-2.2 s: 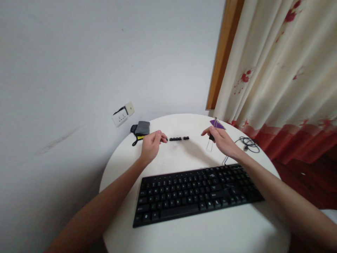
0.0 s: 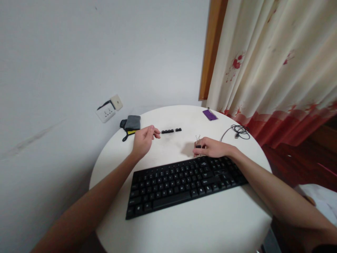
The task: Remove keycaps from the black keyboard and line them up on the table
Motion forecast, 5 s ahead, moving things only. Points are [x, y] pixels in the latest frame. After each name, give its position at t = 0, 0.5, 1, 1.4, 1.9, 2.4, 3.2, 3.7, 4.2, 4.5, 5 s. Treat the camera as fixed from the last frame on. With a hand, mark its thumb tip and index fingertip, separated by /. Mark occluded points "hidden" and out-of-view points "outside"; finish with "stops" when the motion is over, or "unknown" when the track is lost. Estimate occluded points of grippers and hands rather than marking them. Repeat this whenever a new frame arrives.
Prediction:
wire keycap puller with black handle: [199, 147] [196, 144] [195, 139] [193, 142] [193, 143] [193, 145] [195, 129] [189, 125] [188, 125] [189, 126] [198, 117]
black keycap: [199, 158] [198, 157] [184, 151] [181, 153] [182, 156] [178, 147] [185, 132] [184, 130] stops
left hand: [153, 126]/[160, 133] [154, 127]/[160, 134] [178, 154]/[182, 147] [180, 157]/[182, 153] [180, 158]/[187, 156] [180, 151]/[178, 146] [162, 135]/[170, 137] [149, 127]/[161, 132] stops
right hand: [194, 154]/[196, 159] [191, 146]/[195, 155] [187, 138]/[184, 146] [185, 140]/[182, 148] [185, 141]/[183, 150] [186, 145]/[181, 146] [186, 136]/[187, 132] [186, 131]/[185, 130] [185, 131]/[184, 130] [184, 132]/[184, 130] [195, 109]/[190, 118]

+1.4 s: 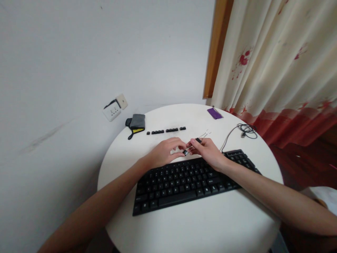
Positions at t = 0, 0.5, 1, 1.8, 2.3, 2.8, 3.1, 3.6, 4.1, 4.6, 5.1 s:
wire keycap puller with black handle: [198, 141] [198, 142] [198, 144] [200, 128] [193, 124] [192, 124] [193, 124] [203, 115] [211, 139] [212, 145] [209, 143]
black keycap: [185, 152] [187, 155] [183, 146] [190, 131] [188, 128] stops
left hand: [185, 155]/[187, 152] [185, 157]/[192, 155] [184, 150]/[183, 145] [167, 134]/[175, 136] [154, 125]/[166, 131] [153, 125]/[165, 131] [154, 125]/[165, 131] [153, 124]/[163, 130] [156, 124]/[165, 131] [157, 125]/[166, 132] [159, 125]/[167, 132]
right hand: [190, 139]/[187, 147] [189, 140]/[188, 149] [191, 144]/[186, 145] [190, 134]/[191, 131] [190, 130]/[189, 129] [189, 130]/[188, 128] [189, 130]/[188, 128] [199, 107]/[195, 117] [206, 141]/[206, 145] [208, 155]/[206, 157] [202, 149]/[205, 157]

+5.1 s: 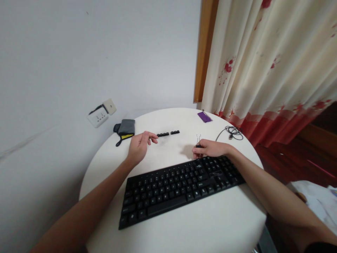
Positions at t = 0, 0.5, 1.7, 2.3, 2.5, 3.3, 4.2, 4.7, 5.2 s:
wire keycap puller with black handle: [199, 146] [198, 146] [196, 140] [190, 147] [190, 147] [189, 151] [187, 129] stops
black keycap: [199, 160] [199, 160] [186, 154] [180, 162] [181, 163] [177, 154] [183, 132] stops
left hand: [148, 131]/[157, 138] [150, 133]/[159, 139] [172, 151]/[173, 148] [179, 165]/[183, 162] [180, 165]/[183, 162] [178, 157]/[176, 154] [153, 135]/[159, 141] stops
right hand: [192, 153]/[196, 161] [192, 152]/[196, 159] [187, 139]/[186, 149] [180, 145]/[180, 157] [181, 145]/[181, 157] [179, 157]/[178, 153] [184, 134]/[184, 133] stops

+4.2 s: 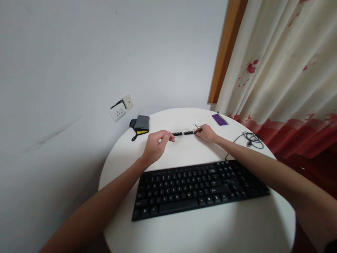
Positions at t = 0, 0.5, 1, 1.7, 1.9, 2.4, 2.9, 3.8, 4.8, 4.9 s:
wire keycap puller with black handle: [200, 129] [200, 129] [201, 128] [223, 142] [224, 146] [222, 150] [219, 150] [222, 141] [209, 155] [209, 154]
black keycap: hidden hidden hidden hidden hidden hidden [220, 162] [214, 155] [195, 162] [195, 163]
left hand: [170, 133]/[174, 139] [169, 132]/[173, 139] [168, 132]/[173, 139] [170, 133]/[174, 139] [170, 133]/[175, 139] [171, 133]/[175, 139] [172, 133]/[175, 140] [177, 138]/[180, 145] [194, 165]/[198, 162] [194, 164]/[198, 163]
right hand: [197, 134]/[196, 133] [196, 134]/[196, 132] [196, 133]/[196, 131] [218, 137]/[215, 145] [217, 148]/[220, 152] [216, 158]/[217, 162] [212, 152]/[214, 162] [215, 139]/[209, 148] [200, 152]/[194, 158] [199, 153]/[194, 159]

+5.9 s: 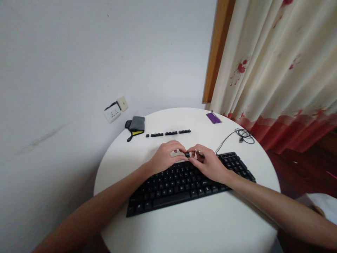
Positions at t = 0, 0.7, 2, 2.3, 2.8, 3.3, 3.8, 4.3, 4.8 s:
wire keycap puller with black handle: [200, 155] [203, 125] [198, 126] [199, 126] [199, 126] [210, 119] [219, 140] [219, 144] [215, 144]
black keycap: [187, 155] [197, 130] [194, 130] stops
left hand: [188, 159]/[186, 154] [170, 136]/[173, 144] stops
right hand: [190, 159]/[186, 154] [199, 132]/[198, 130] [195, 133]/[194, 131] [195, 133]/[194, 131] [195, 133]/[194, 131] [204, 116]/[201, 122] [213, 143]/[215, 146] [213, 150]/[214, 153] [210, 147]/[213, 156]

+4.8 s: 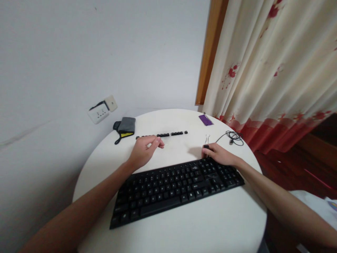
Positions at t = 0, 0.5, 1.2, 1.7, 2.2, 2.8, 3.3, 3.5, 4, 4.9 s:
wire keycap puller with black handle: [206, 147] [209, 139] [182, 142] [184, 144] [183, 148] [194, 131] stops
black keycap: [206, 159] [204, 152] [172, 153] [174, 155] [171, 150] [184, 134] [190, 131] stops
left hand: [160, 139]/[163, 147] [162, 140]/[165, 148] [174, 157]/[174, 153] [173, 158]/[178, 156] [174, 154]/[170, 149] [163, 140]/[166, 145] [159, 139]/[162, 147] stops
right hand: [202, 150]/[204, 159] [204, 138]/[204, 149] [175, 140]/[174, 150] [176, 143]/[175, 153] [177, 149]/[171, 149] [185, 136]/[185, 135] [191, 133]/[190, 132] stops

